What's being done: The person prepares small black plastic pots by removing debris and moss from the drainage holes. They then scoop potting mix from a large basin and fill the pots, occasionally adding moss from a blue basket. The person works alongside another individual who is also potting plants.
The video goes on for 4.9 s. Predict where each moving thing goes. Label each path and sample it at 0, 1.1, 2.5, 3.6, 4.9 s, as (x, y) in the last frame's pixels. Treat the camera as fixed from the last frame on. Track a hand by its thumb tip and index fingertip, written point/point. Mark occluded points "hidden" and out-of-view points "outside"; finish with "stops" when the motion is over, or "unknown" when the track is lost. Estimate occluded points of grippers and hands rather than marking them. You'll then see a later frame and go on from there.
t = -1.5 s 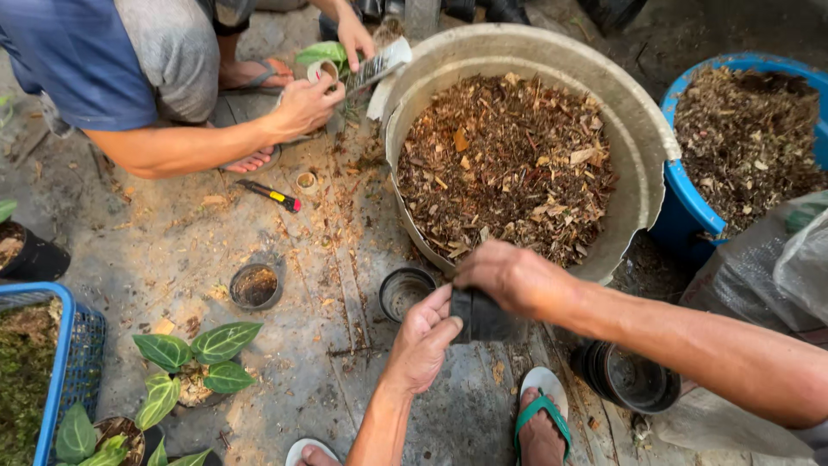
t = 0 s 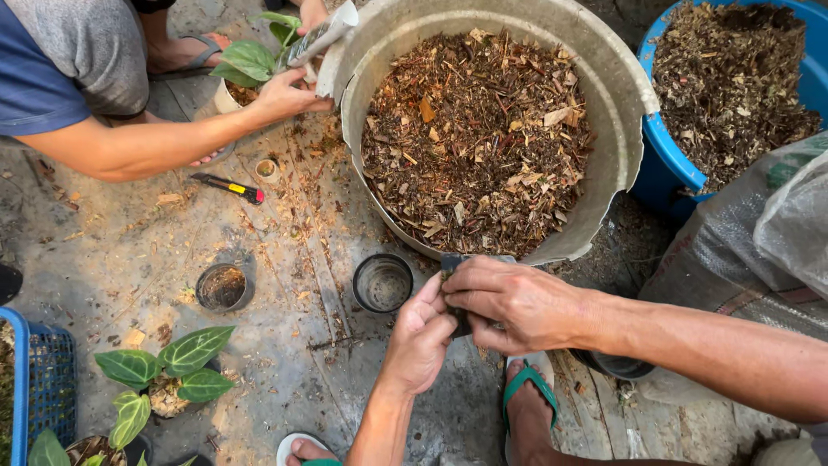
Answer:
black plastic pot: (461, 295) (437, 262) (392, 298) (406, 338) (486, 364)
left hand: (455, 318)/(462, 268) (399, 290)/(409, 275) (386, 301)/(400, 287) (357, 306)/(386, 284) (424, 308)/(433, 327)
right hand: (479, 326)/(453, 307) (484, 332)/(443, 314) (464, 330)/(456, 318) (462, 296)/(457, 288) (468, 324)/(462, 316)

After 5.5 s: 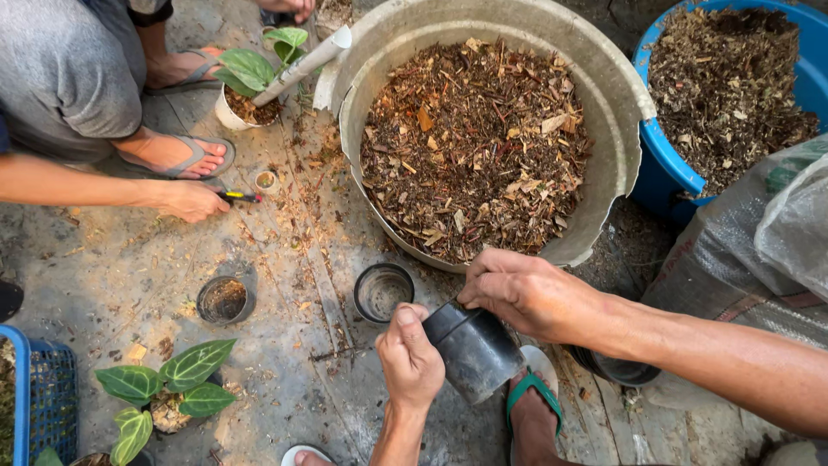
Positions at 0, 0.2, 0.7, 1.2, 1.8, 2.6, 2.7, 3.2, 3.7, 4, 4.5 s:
black plastic pot: (474, 349) (478, 367) (461, 356) (455, 363) (425, 362) (424, 351) (429, 352) (457, 346) (469, 342) (466, 324) (451, 285)
left hand: (408, 309)/(427, 315) (414, 310)/(433, 317) (391, 316)/(415, 325) (380, 321)/(407, 334) (335, 312)/(376, 333) (360, 303)/(387, 314) (364, 301)/(391, 315) (391, 300)/(406, 328) (428, 295)/(427, 323) (429, 294)/(434, 322) (418, 292)/(428, 303)
right hand: (469, 311)/(461, 309) (468, 332)/(455, 325) (471, 330)/(457, 320) (471, 328)/(454, 319) (477, 319)/(464, 310) (470, 333)/(462, 320) (469, 333)/(460, 321) (486, 328)/(460, 317) (480, 337)/(454, 325) (484, 333)/(459, 323) (480, 347)/(461, 336)

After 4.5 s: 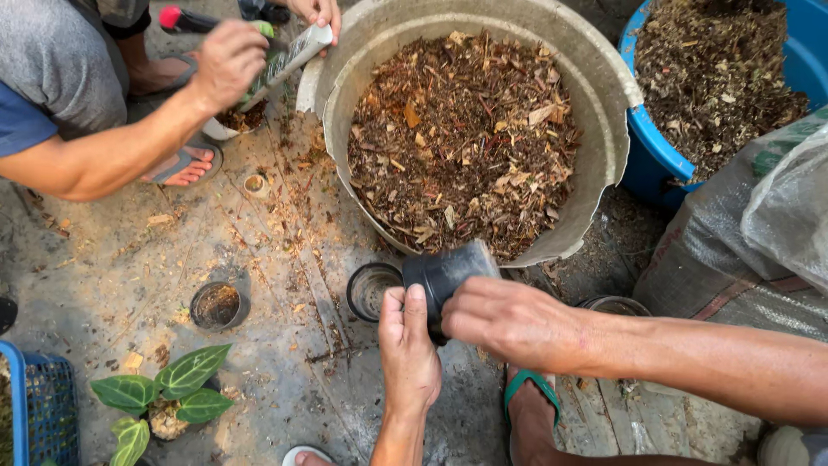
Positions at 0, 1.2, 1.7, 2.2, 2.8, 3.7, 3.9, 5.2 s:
black plastic pot: (448, 285) (401, 290) (392, 299) (411, 317) (441, 331) (446, 333) (459, 330) (462, 316)
small tuft of moss: hidden (447, 306) (443, 315) (454, 284) (454, 281) (460, 334) (468, 298) (462, 279)
left hand: (414, 293)/(424, 304) (374, 308)/(396, 281) (376, 306)/(393, 291) (365, 310)/(397, 295) (382, 305)/(416, 296) (401, 312)/(396, 337) (415, 310)/(407, 335) (426, 301)/(418, 327)
right hand: (476, 347)/(456, 336) (462, 325)/(460, 315) (455, 317)/(462, 311) (469, 299)/(471, 296) (470, 293)/(474, 285) (478, 335)/(480, 328) (477, 321)/(478, 311) (470, 302)/(471, 292)

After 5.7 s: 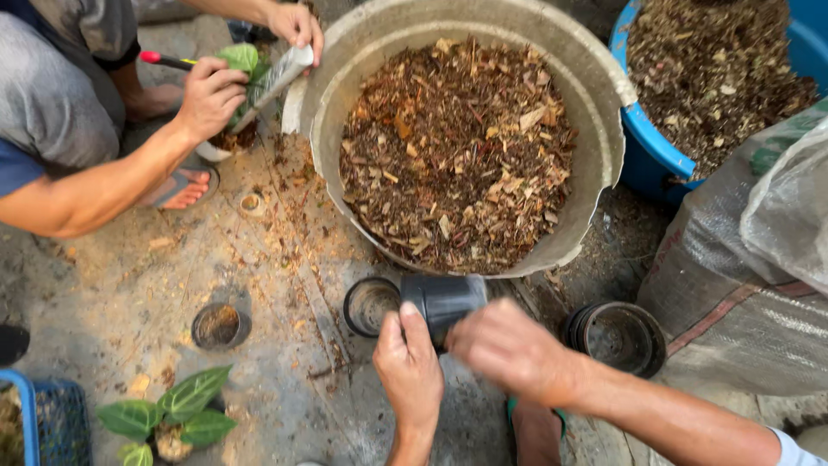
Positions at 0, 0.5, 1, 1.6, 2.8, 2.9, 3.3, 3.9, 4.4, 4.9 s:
black plastic pot: (442, 308) (438, 311) (431, 309) (431, 315) (439, 310) (436, 309) (441, 321) (445, 342) (453, 374) (466, 371)
small tuft of moss: (457, 308) (456, 323) hidden hidden (462, 334) (466, 328) (481, 303) (480, 311) (466, 335) (465, 342)
left hand: (410, 306)/(416, 336) (397, 309)/(418, 308) (395, 322)/(415, 323) (392, 326)/(414, 326) (396, 315)/(414, 294) (396, 313)/(416, 292) (395, 318)/(417, 298) (408, 315)/(429, 308) (398, 323)/(401, 337) (411, 338)/(403, 359)
right hand: (465, 353)/(461, 341) (465, 335)/(472, 333) (471, 325)/(478, 324) (464, 331)/(470, 328) (479, 336)/(480, 334) (476, 341)/(475, 338) (483, 328)/(493, 331) (489, 334)/(500, 330) (489, 341)/(492, 333) (487, 347)/(492, 337)

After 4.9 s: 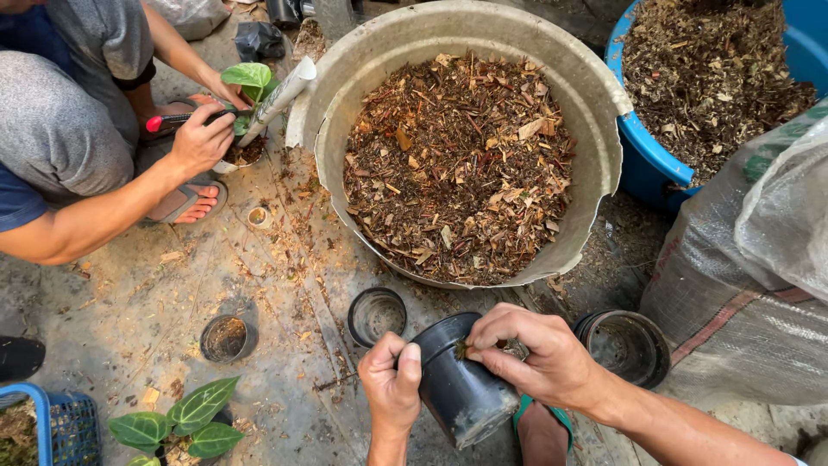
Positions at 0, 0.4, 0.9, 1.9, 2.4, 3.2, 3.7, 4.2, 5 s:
black plastic pot: (464, 379) (463, 387) (460, 393) (432, 380) (437, 367) (432, 343) (431, 356) (436, 362) (447, 369)
small tuft of moss: (461, 349) (471, 327) (457, 347) (462, 354) (454, 383) (445, 380) (473, 343) (463, 361) (462, 347)
left hand: (410, 347)/(403, 369) (416, 352)/(408, 371) (399, 355)/(395, 374) (377, 345)/(378, 365) (394, 339)/(389, 362) (398, 333)/(389, 360) (378, 333)/(378, 359) (381, 330)/(387, 345) (389, 326)/(398, 343)
right hand: (483, 354)/(486, 344) (482, 337)/(485, 325) (479, 349)/(483, 342) (477, 371)/(479, 363) (475, 387)/(473, 375) (472, 382)/(468, 371) (488, 350)/(490, 336) (485, 362)/(487, 355) (482, 354)/(482, 346)

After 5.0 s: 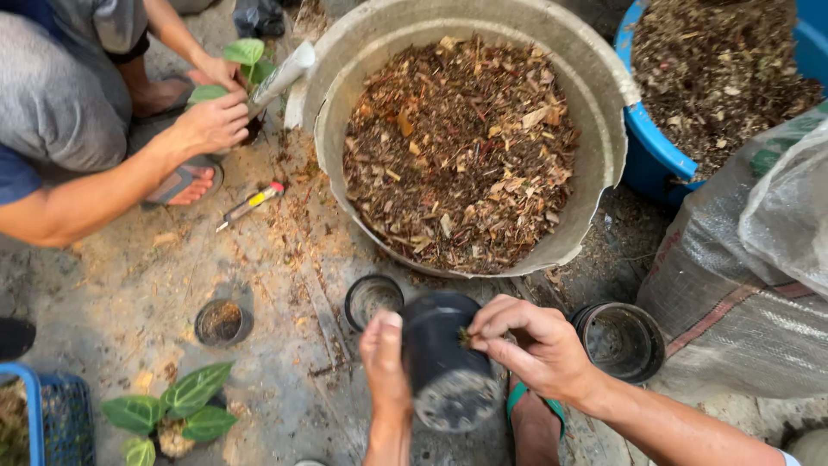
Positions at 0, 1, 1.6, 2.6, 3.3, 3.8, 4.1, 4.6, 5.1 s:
black plastic pot: (448, 360) (435, 338) (438, 332) (443, 324) (443, 321) (442, 308) (439, 309) (419, 300) (438, 293)
small tuft of moss: (464, 338) (460, 349) (456, 355) (465, 324) (470, 296) (453, 326) (443, 344) (451, 335) (440, 327)
left hand: (390, 315)/(398, 333) (399, 322)/(418, 315) (413, 318)/(423, 306) (404, 319)/(422, 307) (405, 320)/(422, 307) (395, 321)/(415, 304) (385, 321)/(408, 304) (366, 329)/(383, 298) (423, 337)/(435, 309)
right hand: (484, 345)/(485, 337) (479, 350)/(485, 341) (470, 352)/(481, 348) (463, 345)/(475, 351) (474, 325)/(483, 320) (464, 345)/(471, 345) (463, 347)/(469, 346) (462, 344)/(466, 344) (456, 342)/(456, 338)

